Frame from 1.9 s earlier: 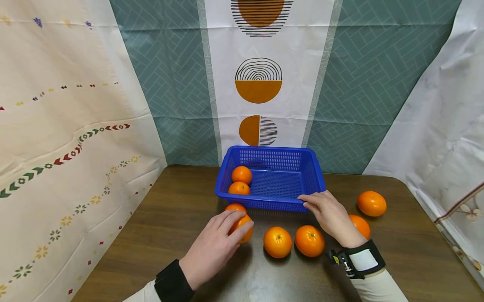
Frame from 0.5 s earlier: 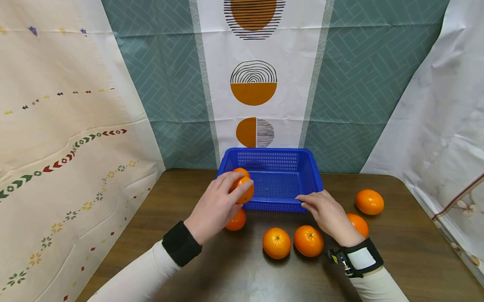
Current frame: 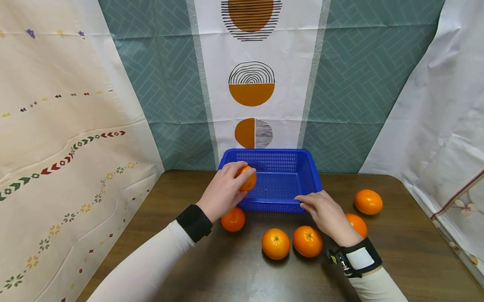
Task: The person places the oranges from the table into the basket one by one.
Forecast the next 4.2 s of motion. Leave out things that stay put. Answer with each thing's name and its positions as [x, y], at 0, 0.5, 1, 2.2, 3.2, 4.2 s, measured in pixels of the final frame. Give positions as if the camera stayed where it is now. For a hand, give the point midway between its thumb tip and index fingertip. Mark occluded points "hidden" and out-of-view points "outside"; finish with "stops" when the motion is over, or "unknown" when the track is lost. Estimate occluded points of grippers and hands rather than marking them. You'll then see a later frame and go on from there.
orange: [245, 179] [251, 174] [255, 173] [263, 179] stops
left hand: [249, 184] [255, 177] [258, 176] [267, 180] stops

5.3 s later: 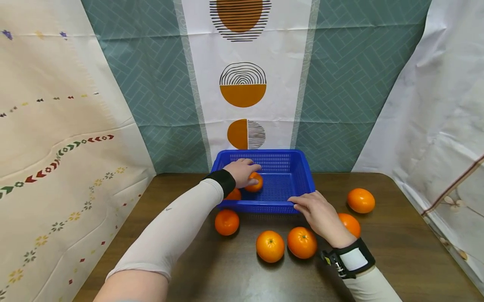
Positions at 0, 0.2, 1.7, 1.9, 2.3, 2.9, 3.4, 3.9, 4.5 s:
left hand: [258, 175] [257, 174] [251, 176] [251, 178] [247, 187] [240, 201] [236, 214] [237, 225] [236, 229]

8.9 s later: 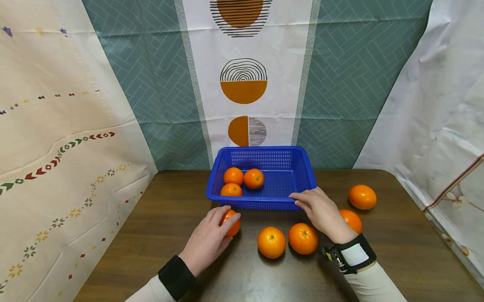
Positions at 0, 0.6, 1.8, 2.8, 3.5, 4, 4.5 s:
deep-colored orange: [229, 223] [231, 225] [231, 208] [236, 191] [240, 182] [244, 180] [247, 180]
left hand: [234, 228] [237, 231] [237, 213] [241, 195] [245, 184] [249, 180] [251, 180]

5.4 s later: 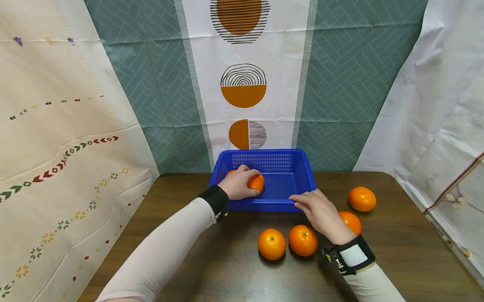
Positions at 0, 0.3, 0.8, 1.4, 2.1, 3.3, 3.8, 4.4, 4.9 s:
deep-colored orange: [253, 184] [254, 187] [254, 190] [254, 192] [255, 194] [255, 195] [256, 194] [257, 189] [257, 189]
left hand: [258, 185] [258, 186] [259, 189] [259, 192] [260, 194] [258, 195] [255, 192] [246, 187] [241, 190]

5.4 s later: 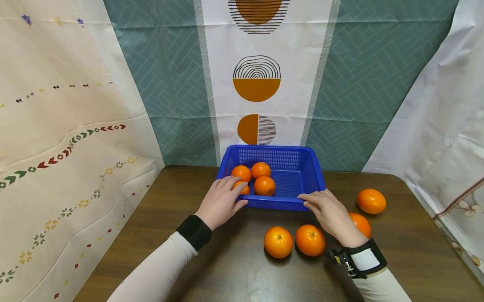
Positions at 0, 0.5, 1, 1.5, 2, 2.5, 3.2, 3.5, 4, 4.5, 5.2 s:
left hand: [245, 193] [239, 197] stops
right hand: [300, 201] [300, 201] [301, 201] [300, 200] [300, 200] [300, 200] [317, 205] [329, 210] [339, 218] [339, 223] [342, 225]

